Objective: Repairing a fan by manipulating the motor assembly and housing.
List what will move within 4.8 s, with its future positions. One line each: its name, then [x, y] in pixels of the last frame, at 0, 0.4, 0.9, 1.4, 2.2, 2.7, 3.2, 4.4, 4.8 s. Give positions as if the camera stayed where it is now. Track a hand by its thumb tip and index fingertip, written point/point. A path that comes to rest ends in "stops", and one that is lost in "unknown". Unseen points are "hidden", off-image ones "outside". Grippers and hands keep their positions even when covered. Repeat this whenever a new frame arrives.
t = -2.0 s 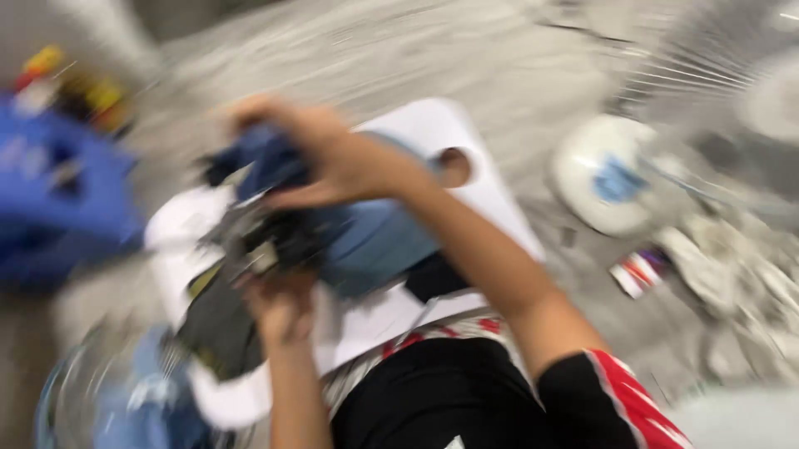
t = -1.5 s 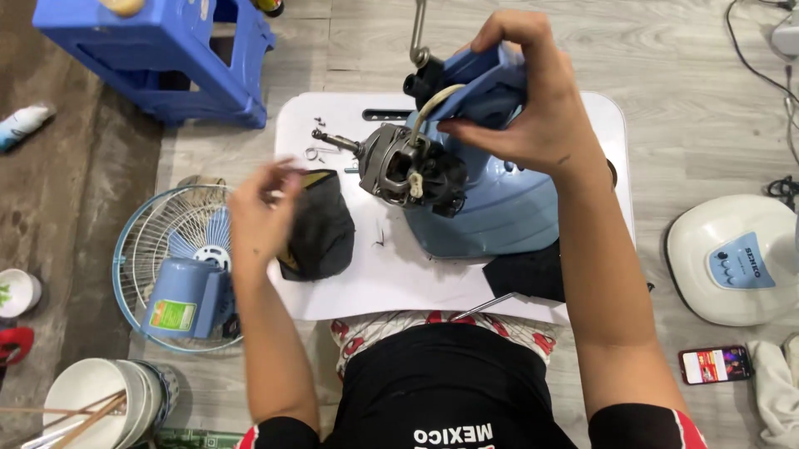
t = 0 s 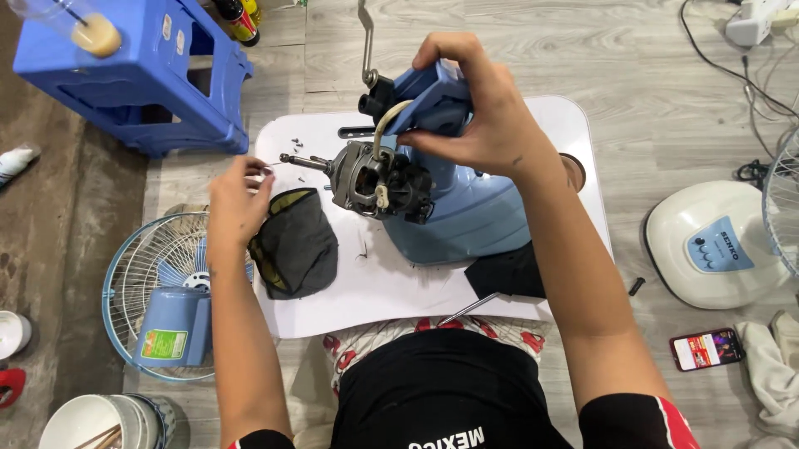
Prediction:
metal fan motor: [375, 182] [378, 182] [402, 194] [405, 194] [404, 195] [401, 178] [409, 166] [412, 171] [414, 173]
blue plastic fan neck bracket with link arm: [428, 100] [430, 98] [439, 100] [418, 94] [408, 96] [421, 71] [429, 51] [443, 62] [443, 64]
metal torsion spring: [258, 176] [246, 192] [414, 121] [423, 96] [430, 92] [496, 39] [484, 87] [463, 76] [465, 77]
left hand: [270, 183]/[262, 168] [264, 202]/[239, 180] [418, 135]/[412, 109] [417, 120]/[394, 52] [416, 120]/[395, 70] [420, 100]/[397, 38] [431, 73]/[405, 12] [453, 95]/[431, 19] [451, 97]/[431, 24]
right hand: [404, 142]/[421, 63] [403, 141]/[420, 61] [450, 157]/[409, 69] [427, 105]/[404, 70] [437, 98]/[399, 47] [502, 45]/outside [481, 98]/[508, 76] [458, 73]/[499, 68] [469, 72]/[500, 64]

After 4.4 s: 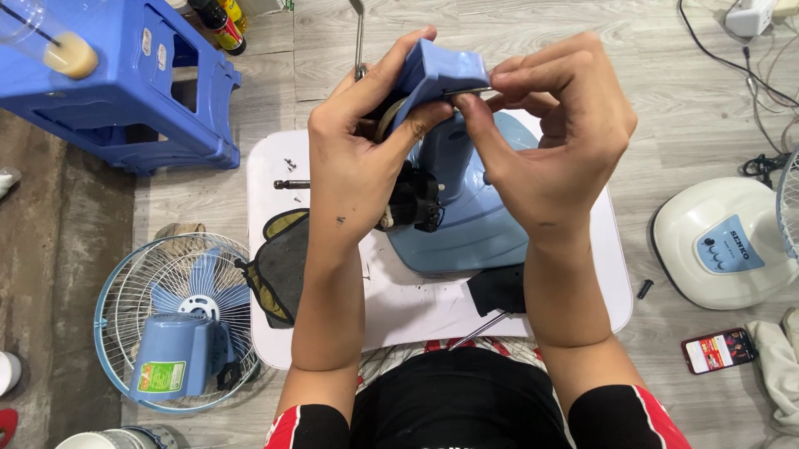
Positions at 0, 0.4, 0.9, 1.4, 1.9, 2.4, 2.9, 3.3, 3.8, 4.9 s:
blue plastic fan neck bracket with link arm: [439, 80] [440, 82] [442, 83] [446, 78] [446, 79] [452, 80] stops
left hand: [451, 115]/[425, 34] [450, 117]/[425, 39] [448, 115]/[420, 51] [449, 114]/[420, 49] [454, 114]/[433, 47] [458, 114]/[436, 44] [457, 113]/[435, 44] [456, 113]/[434, 41] [453, 131]/[442, 43] [451, 128]/[431, 56]
right hand: [457, 91]/[503, 87] [469, 90]/[503, 82] [482, 81]/[503, 86] [488, 80]/[503, 80] [465, 92]/[499, 76] [465, 97]/[505, 81] [463, 95]/[506, 89] [489, 86]/[502, 88] [486, 87]/[509, 87] [491, 83]/[505, 90]

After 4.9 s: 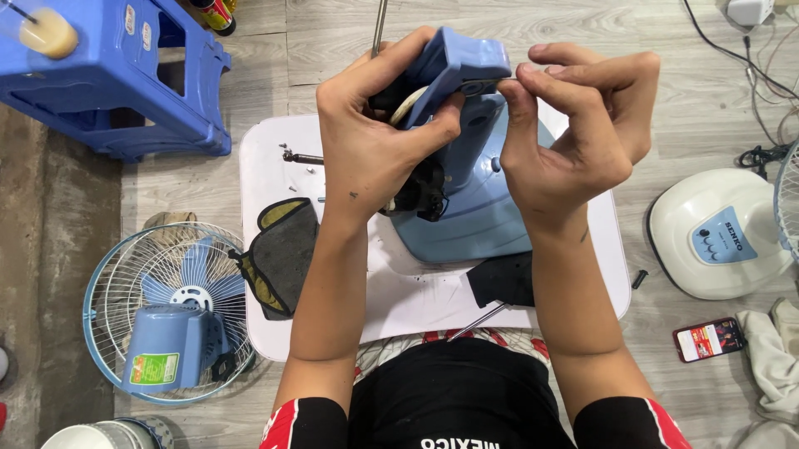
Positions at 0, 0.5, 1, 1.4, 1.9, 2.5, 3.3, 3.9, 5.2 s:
metal fan motor: [419, 195] [417, 195] [417, 194] [416, 194] [417, 199] [423, 201] [415, 203] [388, 195] [315, 91]
blue plastic fan neck bracket with link arm: [463, 66] [462, 66] [467, 69] [468, 70] [456, 74] [449, 72] [435, 91] [448, 90] [482, 63]
blue fan base with column: [472, 197] [472, 197] [472, 197] [472, 197] [472, 197] [472, 197] [472, 197] [472, 197] [476, 135]
left hand: [458, 115]/[440, 36] [457, 116]/[439, 37] [458, 117]/[445, 39] [459, 117]/[444, 39] [454, 121]/[440, 37] [462, 116]/[437, 37] [445, 123]/[428, 14] [336, 225]/[268, 198] [327, 153]/[299, 113]
right hand: [503, 67]/[519, 74] [505, 66]/[515, 76] [512, 61]/[515, 66] [506, 78]/[518, 44] [484, 104]/[458, 31] [486, 85]/[462, 32] [468, 91]/[427, 58] [470, 91]/[441, 62] [501, 99]/[525, 63]

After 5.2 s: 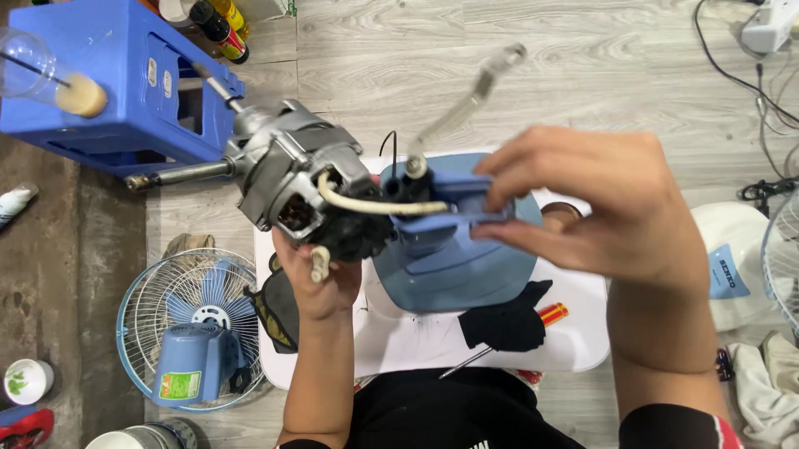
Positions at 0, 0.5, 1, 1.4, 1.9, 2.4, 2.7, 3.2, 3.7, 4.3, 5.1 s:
metal fan motor: [303, 178] [328, 157] [407, 97] [420, 102] [394, 116] [465, 99] [517, 98] [465, 111] [447, 143] [449, 158] [479, 190]
blue plastic fan neck bracket with link arm: [456, 207] [501, 252] [481, 270] [502, 262] [536, 225] [544, 226] [531, 224] [507, 230] [492, 218] [494, 227] [496, 249]
blue fan base with column: [456, 243] [450, 236] [439, 260] [455, 259] [465, 252] [447, 248] [447, 252] [440, 265] [432, 266] [439, 271] [449, 288]
left hand: [315, 246]/[289, 194] [336, 248]/[300, 175] [380, 207]/[353, 103] [396, 208]/[348, 86] [427, 222]/[332, 136] [475, 208]/[372, 80] [512, 206]/[419, 52] [478, 195]/[364, 73] [472, 207]/[340, 103] [472, 204]/[337, 118] [494, 230]/[369, 156]
right hand: [474, 239]/[495, 217] [513, 315]/[539, 257] [442, 312]/[491, 251] [420, 297]/[418, 251] [529, 291]/[510, 161] [544, 271]/[554, 166] [531, 257]/[569, 173] [475, 261]/[553, 152] [467, 253]/[530, 160] [467, 251]/[539, 167] [466, 266]/[544, 193]

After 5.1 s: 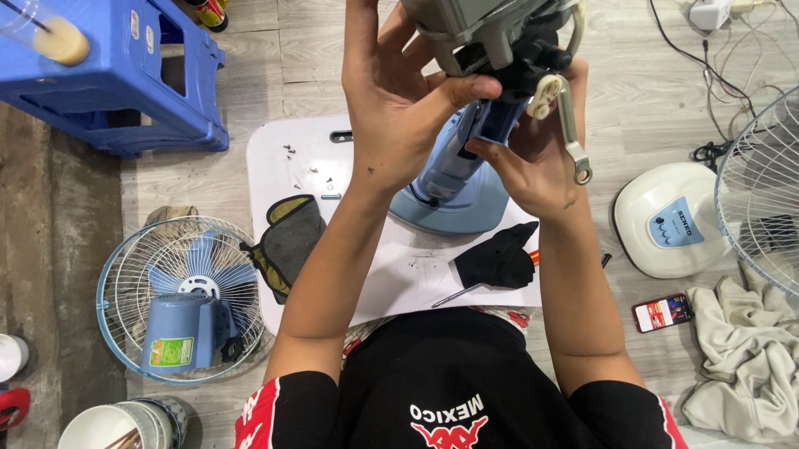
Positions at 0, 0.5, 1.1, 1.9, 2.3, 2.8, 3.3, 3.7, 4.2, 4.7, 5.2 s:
metal fan motor: [489, 27] [489, 34] [485, 54] [451, 64] [456, 65] [451, 56] [409, 46] [373, 35] outside outside [425, 6]
blue plastic fan neck bracket with link arm: [497, 120] [491, 120] [478, 127] [463, 121] [467, 113] [462, 115] [484, 116] [478, 91] [472, 88] [475, 84] [475, 90]
blue fan base with column: [452, 181] [453, 185] [449, 185] [433, 182] [441, 184] [450, 185] [475, 189] [471, 181] [481, 170] [488, 168] [486, 178]
left hand: [497, 93]/outside [499, 90]/outside [493, 113]/[401, 6] [465, 116]/[356, 21] [471, 105]/[372, 21] [468, 93]/[372, 6] [436, 107]/[350, 19] [391, 99]/[310, 5] [371, 6]/outside [364, 35]/outside [333, 15]/outside
right hand: [470, 144]/[538, 55] [471, 147]/[523, 37] [465, 143]/[520, 47] [449, 117]/[469, 75] [444, 114]/[473, 59] [429, 130]/[462, 62] [432, 138]/[505, 22] [425, 141]/[504, 23] [418, 132]/[513, 14] [423, 134]/[525, 13] [423, 136]/[521, 22]

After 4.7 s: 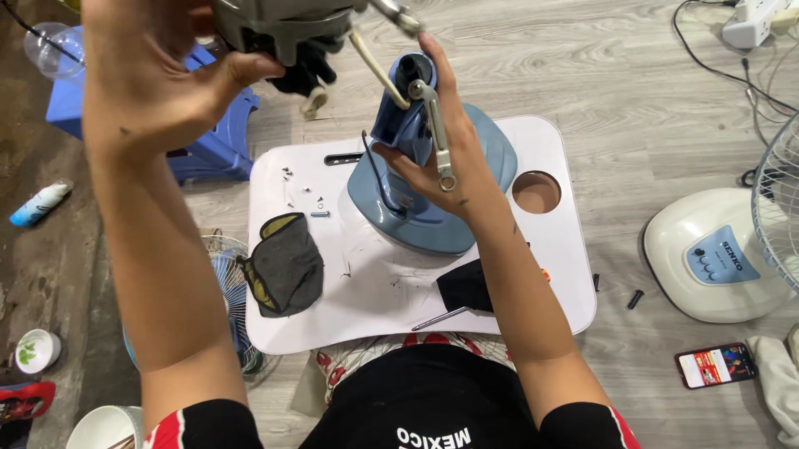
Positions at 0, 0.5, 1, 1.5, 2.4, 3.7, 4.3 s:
metal fan motor: [287, 25] [299, 42] [344, 47] [394, 47] hidden [399, 88] [369, 74]
blue plastic fan neck bracket with link arm: [404, 106] [405, 111] [408, 108] [428, 134] [407, 121] hidden [397, 114]
blue fan base with column: [427, 181] [425, 190] [429, 188] [437, 191] [431, 194] [357, 188] [414, 183]
left hand: [282, 70]/outside [228, 53]/outside [236, 47]/outside [359, 43]/outside unknown
right hand: [371, 153]/[430, 43] [372, 154]/[426, 51] [377, 151]/[433, 49] [387, 149]/[431, 52] [382, 155]/[440, 54] [324, 235]/[311, 220] [387, 272]/[376, 257]

